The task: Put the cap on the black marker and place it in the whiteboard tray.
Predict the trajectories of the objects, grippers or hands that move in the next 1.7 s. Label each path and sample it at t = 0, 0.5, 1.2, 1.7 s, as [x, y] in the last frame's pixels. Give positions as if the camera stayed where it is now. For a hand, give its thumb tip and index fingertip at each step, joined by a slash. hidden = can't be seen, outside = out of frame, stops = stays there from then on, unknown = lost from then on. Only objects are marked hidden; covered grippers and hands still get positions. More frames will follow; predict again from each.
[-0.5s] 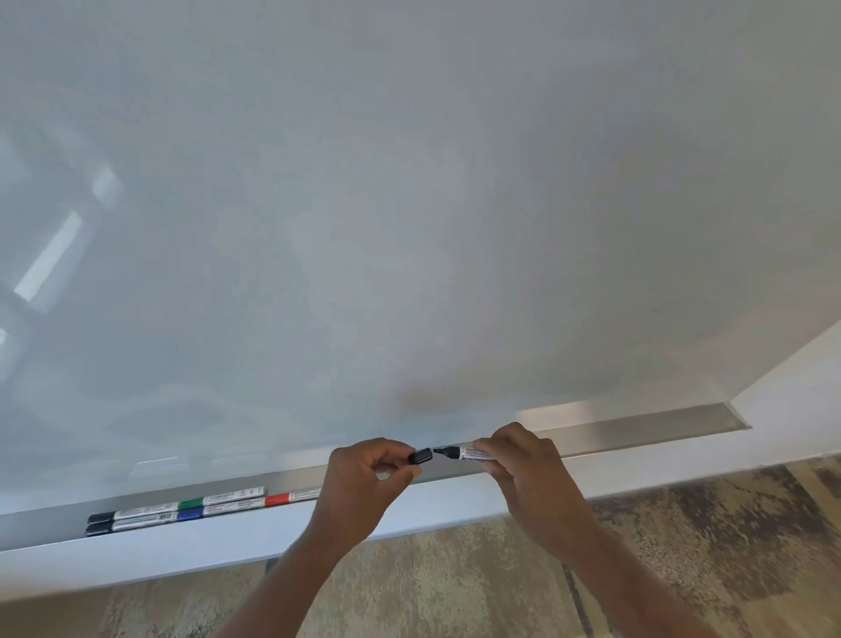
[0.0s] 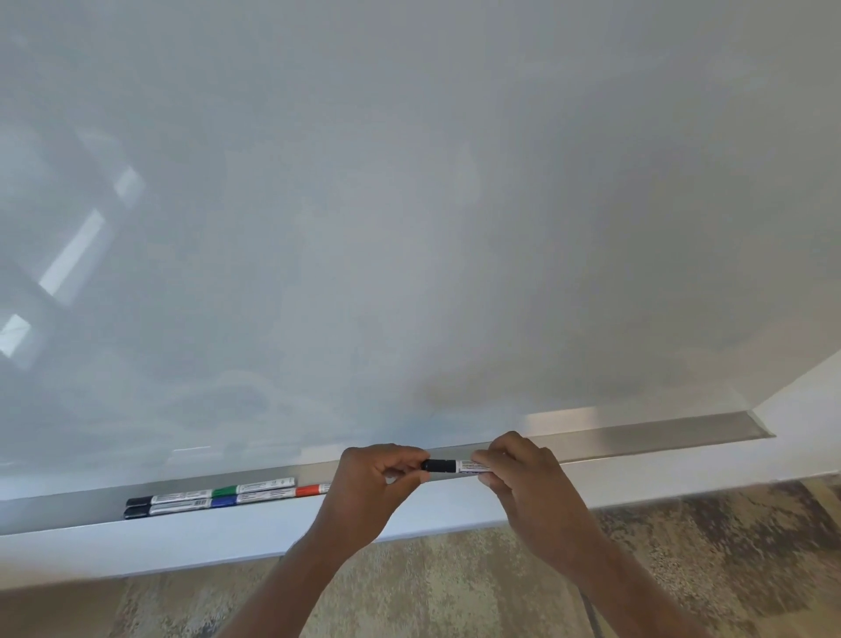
black whiteboard marker: [473, 466] [434, 472] [341, 451] [340, 472]
black marker cap: [439, 466] [404, 468] [314, 452] [317, 473]
left hand: [425, 474]/[427, 455] [382, 471]/[394, 455] [297, 455]/[304, 451] [290, 493]/[306, 490]
right hand: [485, 479]/[472, 461] [445, 482]/[427, 472] [372, 457]/[349, 457] [367, 471]/[346, 465]

